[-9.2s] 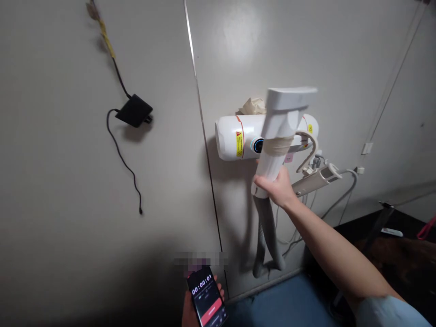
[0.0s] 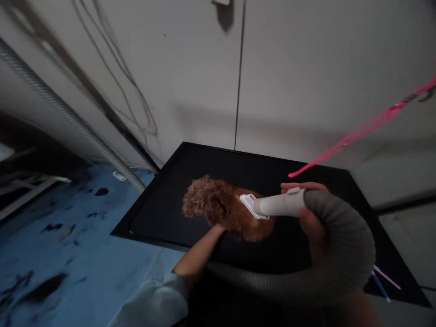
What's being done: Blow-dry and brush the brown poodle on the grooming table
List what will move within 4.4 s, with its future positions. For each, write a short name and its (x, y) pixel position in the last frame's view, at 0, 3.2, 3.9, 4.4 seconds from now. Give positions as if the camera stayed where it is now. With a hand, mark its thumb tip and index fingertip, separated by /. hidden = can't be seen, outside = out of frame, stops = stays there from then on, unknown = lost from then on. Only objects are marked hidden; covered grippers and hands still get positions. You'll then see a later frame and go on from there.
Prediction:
white dryer nozzle with gray hose: (260, 207) (248, 238) (253, 234) (251, 241)
right hand: (298, 210)/(298, 188) (229, 295)/(224, 295) (239, 296)/(236, 298) (237, 306)/(234, 310)

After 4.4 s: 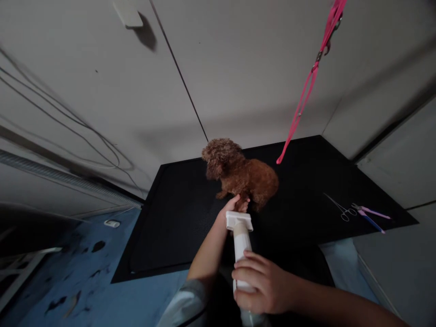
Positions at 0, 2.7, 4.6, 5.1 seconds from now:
white dryer nozzle with gray hose: (240, 231) (256, 231) (243, 230) (251, 208)
brown poodle: (245, 176) (254, 188) (242, 187) (238, 185)
left hand: (243, 192)/(249, 200) (237, 193)/(236, 191) (249, 209)/(248, 212) (251, 210)/(254, 213)
right hand: (239, 294)/(236, 298) (295, 300)/(300, 285) (268, 282)/(276, 272) (279, 233)/(291, 212)

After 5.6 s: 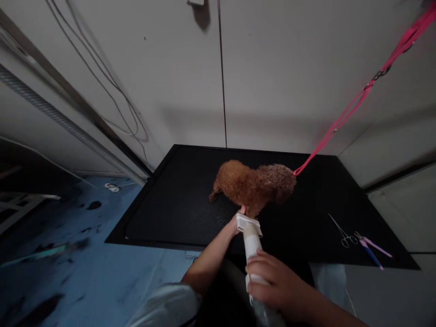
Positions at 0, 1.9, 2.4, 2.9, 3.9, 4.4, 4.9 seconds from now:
white dryer nozzle with gray hose: (250, 233) (274, 237) (250, 201) (240, 193) (267, 180) (259, 187) (249, 195)
brown poodle: (248, 185) (242, 177) hidden hidden (237, 189) (237, 188) (234, 194)
left hand: (246, 202)/(255, 208) (244, 196)/(250, 198) unknown
right hand: (257, 288)/(249, 286) (313, 259)/(316, 247) (272, 230)/(284, 211) (254, 215)/(265, 196) (288, 167)/(294, 156) unknown

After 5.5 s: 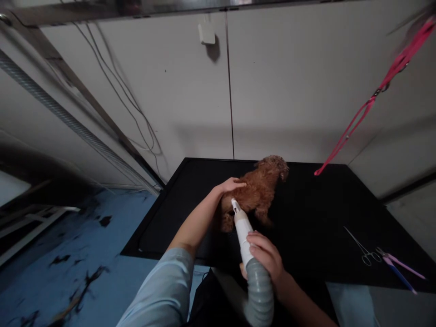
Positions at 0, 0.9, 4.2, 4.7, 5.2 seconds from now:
white dryer nozzle with gray hose: (240, 217) (240, 222) (263, 224) (265, 206) (254, 262)
brown poodle: (253, 191) (252, 193) (258, 180) (257, 183) (259, 187)
left hand: (247, 185)/(242, 187) (241, 182)/(244, 187) (241, 193)/(245, 189) (240, 197)/(244, 194) (246, 194)/(252, 200)
right hand: (246, 261)/(251, 250) (243, 263)/(234, 259) (292, 321)/(276, 299) (302, 256)/(304, 225) outside

